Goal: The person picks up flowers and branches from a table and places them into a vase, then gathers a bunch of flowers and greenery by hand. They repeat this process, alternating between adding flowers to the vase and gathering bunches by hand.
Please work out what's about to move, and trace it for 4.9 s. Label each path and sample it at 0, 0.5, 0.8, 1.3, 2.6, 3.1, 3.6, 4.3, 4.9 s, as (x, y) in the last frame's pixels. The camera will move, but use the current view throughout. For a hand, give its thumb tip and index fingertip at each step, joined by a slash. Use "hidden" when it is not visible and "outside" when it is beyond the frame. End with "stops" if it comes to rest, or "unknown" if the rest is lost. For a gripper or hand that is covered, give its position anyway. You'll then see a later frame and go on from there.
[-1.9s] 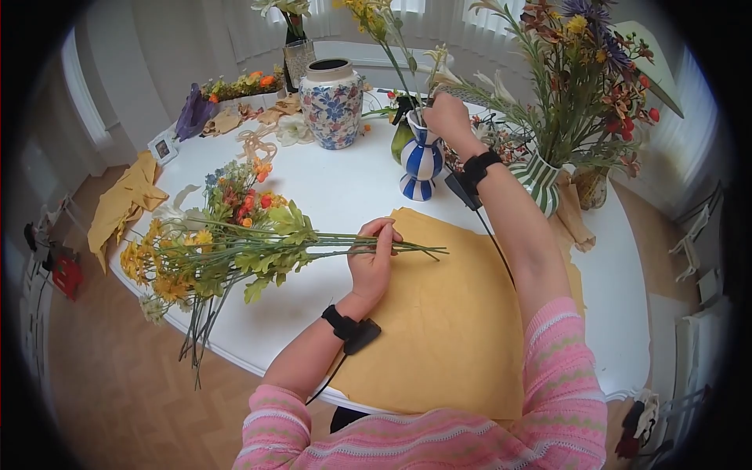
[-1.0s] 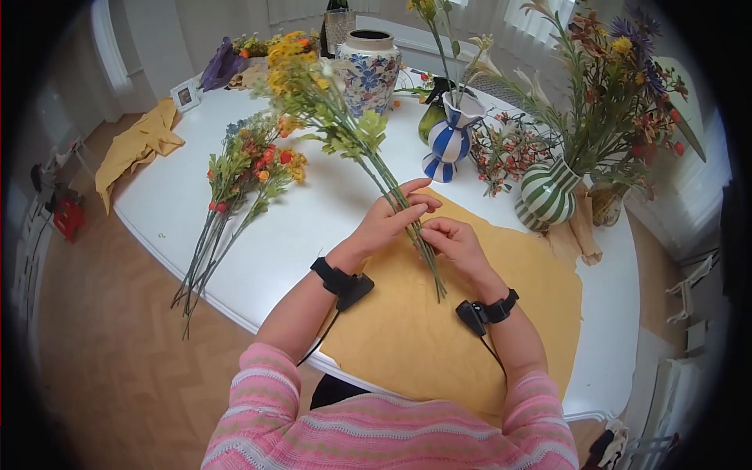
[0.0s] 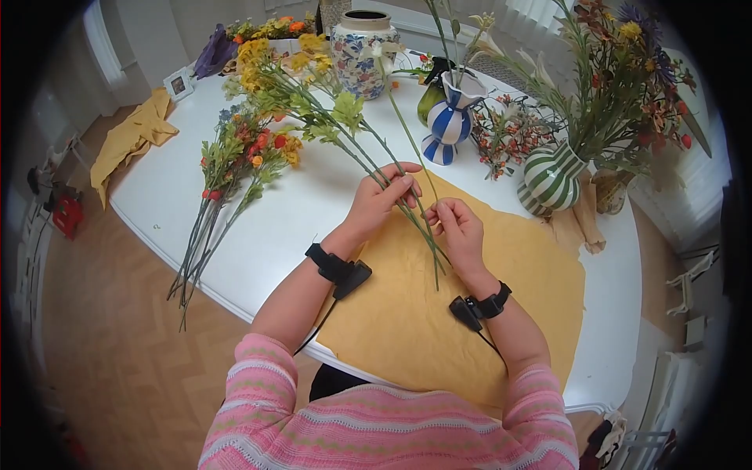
bunch of yellow and pale green leafy flowers: (320, 120) (315, 126) (326, 131) (317, 136) (328, 137) (331, 137) stops
white flower stem: (405, 132) (389, 141) (408, 146) (464, 132) (500, 19) (495, 28) (473, 15) (473, 20) (462, 13)
yellow flower stem with leaves: hidden (358, 115) (386, 117) (386, 125) (392, 118) (394, 118) stops
yellow flower stem with leaves: hidden hidden hidden (341, 130) (352, 131) (354, 130) (358, 133) stops
left hand: (410, 179)/(420, 173) (400, 167)/(410, 167) (421, 191)/(427, 195) (423, 187)/(431, 181) (430, 196)/(438, 195) (431, 199)/(439, 199) (430, 202)/(439, 201) stops
right hand: (441, 205)/(432, 207) (424, 220)/(422, 224) (426, 216)/(426, 215) (453, 202)/(450, 202) (478, 66)/(480, 72) (466, 75)/(479, 81) (461, 65)/(468, 68) (464, 52)/(466, 58) (462, 50)/(466, 56)

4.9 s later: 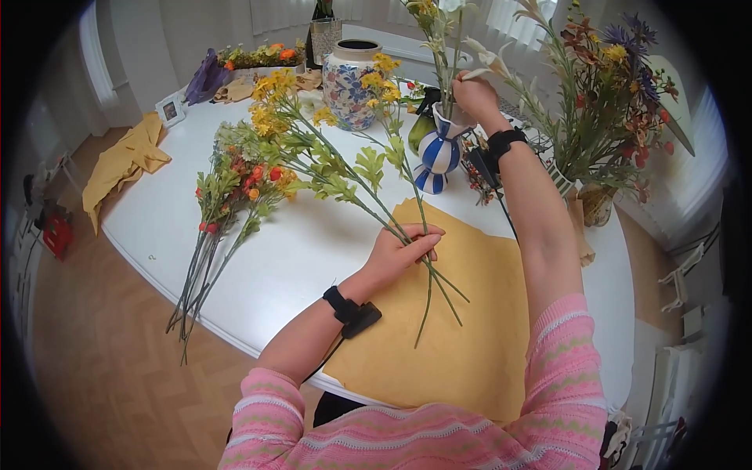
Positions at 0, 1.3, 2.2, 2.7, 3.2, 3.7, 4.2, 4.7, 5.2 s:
bunch of yellow and pale green leafy flowers: (337, 174) (340, 162) (345, 165) (349, 166) (352, 165) (354, 165) (356, 165) (357, 166) (349, 186)
white flower stem: (457, 47) (511, 54) stops
yellow flower stem with leaves: (399, 153) (443, 145) (520, 42) (483, 45) (474, 56) stops
yellow flower stem with leaves: (362, 170) (366, 166) (369, 169) (373, 169) (376, 170) (378, 171) (381, 172) (389, 171) (434, 159)
right hand: (454, 82)/(458, 86) (458, 177)/(450, 186) (528, 7)/(527, 14) (474, 59)/(479, 70) (463, 88)/(474, 91) (493, 82)/(503, 65) (489, 91)/(494, 73) (406, 208)/(405, 203) (435, 201)/(425, 211)

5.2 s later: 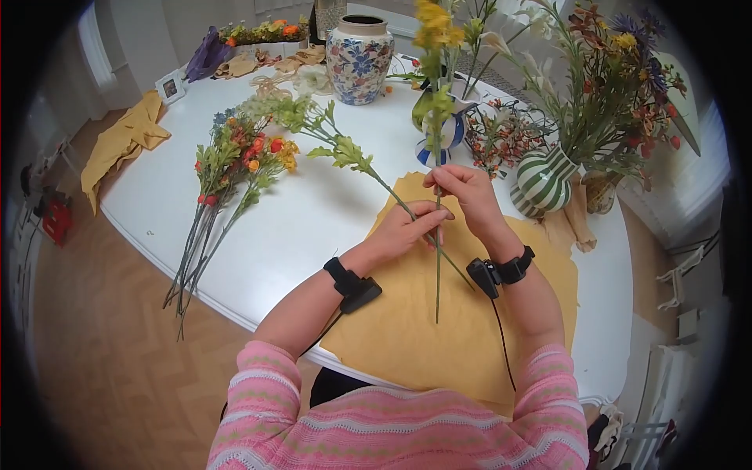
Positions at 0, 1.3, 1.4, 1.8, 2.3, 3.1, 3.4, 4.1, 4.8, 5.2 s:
bunch of yellow and pale green leafy flowers: (350, 155) (357, 144) (358, 143) (358, 143) (359, 145) (362, 146) (363, 146) (363, 145) (369, 140) (435, 85)
yellow flower stem with leaves: (438, 129) (556, 15) (540, 21) (508, 29) (494, 31) (513, 33) stops
right hand: (438, 172)/(428, 181) (537, 16)/(528, 26) (522, 22)/(517, 33) (480, 55)/(479, 65) (466, 74)/(472, 79) (545, 37)/(578, 40) (544, 30)/(579, 37) (489, 55)/(506, 45) (408, 201)/(414, 202) (454, 164)/(449, 172)

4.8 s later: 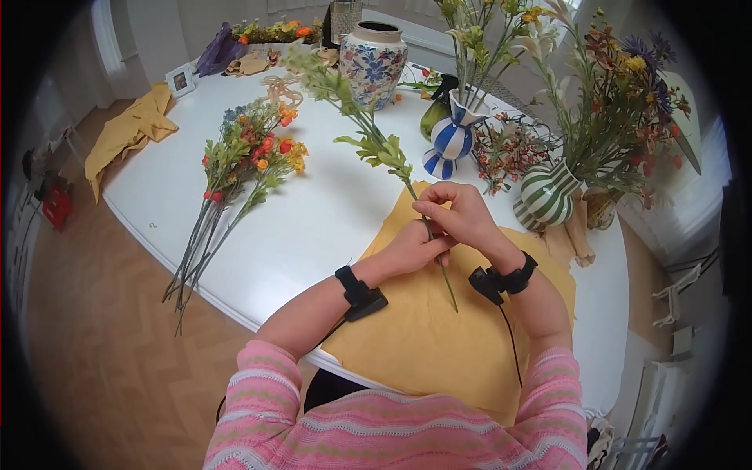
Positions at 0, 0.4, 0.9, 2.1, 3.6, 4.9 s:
bunch of yellow and pale green leafy flowers: (382, 147) (451, 98) (586, 54) (485, 45) hidden hidden
bunch of red and orange flowers with greenery: (227, 188) (227, 188) (227, 188) (227, 188) (227, 188) (273, 196)
yellow flower stem with leaves: (254, 200) (254, 200) (254, 200) (254, 200) (254, 200) (284, 196)
left hand: (451, 239)/(454, 245) (460, 256)/(469, 242) (459, 240)/(461, 241) (459, 247)/(460, 245) (366, 166)/(366, 156) (288, 214)/(257, 175)
right hand: (418, 210)/(423, 211) (464, 176)/(459, 183) (590, 47)/(584, 49) (475, 89)/(480, 94) (452, 239)/(446, 234) (450, 243)/(443, 240)

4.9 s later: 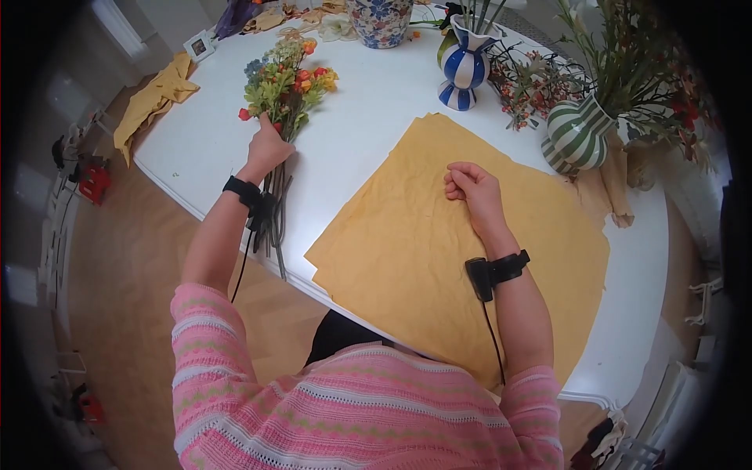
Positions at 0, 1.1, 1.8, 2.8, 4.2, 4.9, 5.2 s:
bunch of red and orange flowers with greenery: (275, 132) (394, 131) (378, 125) (376, 123) (372, 105) (371, 101) (373, 108)
yellow flower stem with leaves: (290, 132) (430, 144) (437, 109) outside outside (427, 45) (397, 103)
left hand: (292, 147)/(263, 115) (416, 144)/(390, 121) (401, 135)/(371, 120) (405, 126)/(388, 126) (407, 120)/(396, 112) (401, 117)/(391, 109) (402, 121)/(389, 110)
right hand: (456, 172)/(449, 169) (445, 177)/(441, 177) (461, 163)/(451, 163) outside outside (446, 72)/(440, 76) (417, 133)/(416, 135)

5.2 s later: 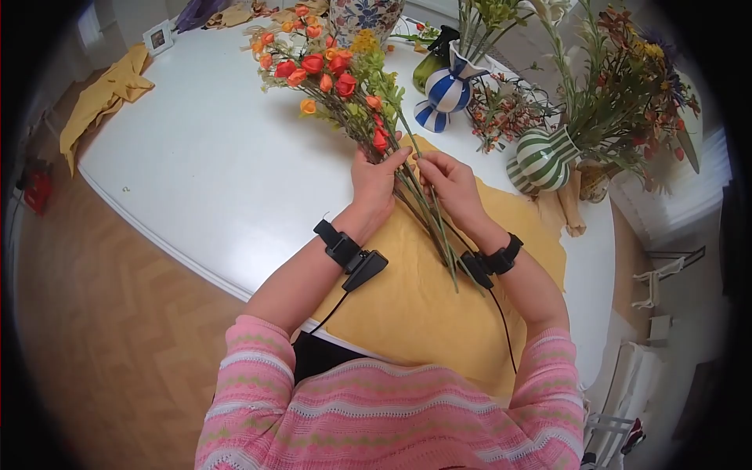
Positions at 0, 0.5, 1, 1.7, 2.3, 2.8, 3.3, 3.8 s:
bunch of red and orange flowers with greenery: (374, 132) (376, 136) (385, 141) (367, 135) (376, 135) (357, 135) (363, 141) (371, 139)
yellow flower stem with leaves: (408, 132) (429, 138) (435, 146) (427, 155) (409, 162) (406, 158) stops
brown branch with red blossoms: hidden hidden hidden (391, 153) (409, 155) (465, 111) (585, 45) (523, 2)
left hand: (403, 149)/(386, 134) (396, 143)/(395, 131) (411, 149)/(400, 138) (385, 138)/(372, 126) (395, 135)/(386, 126) (376, 132)/(364, 127) (381, 140)/(370, 133) (387, 142)/(377, 135)
right hand: (421, 164)/(416, 164) (438, 175)/(435, 157) (450, 171)/(438, 158) (439, 193)/(432, 182) (432, 189)/(423, 180) (492, 168)/(481, 159) (575, 64)/(565, 50) (513, 16)/(511, 16)

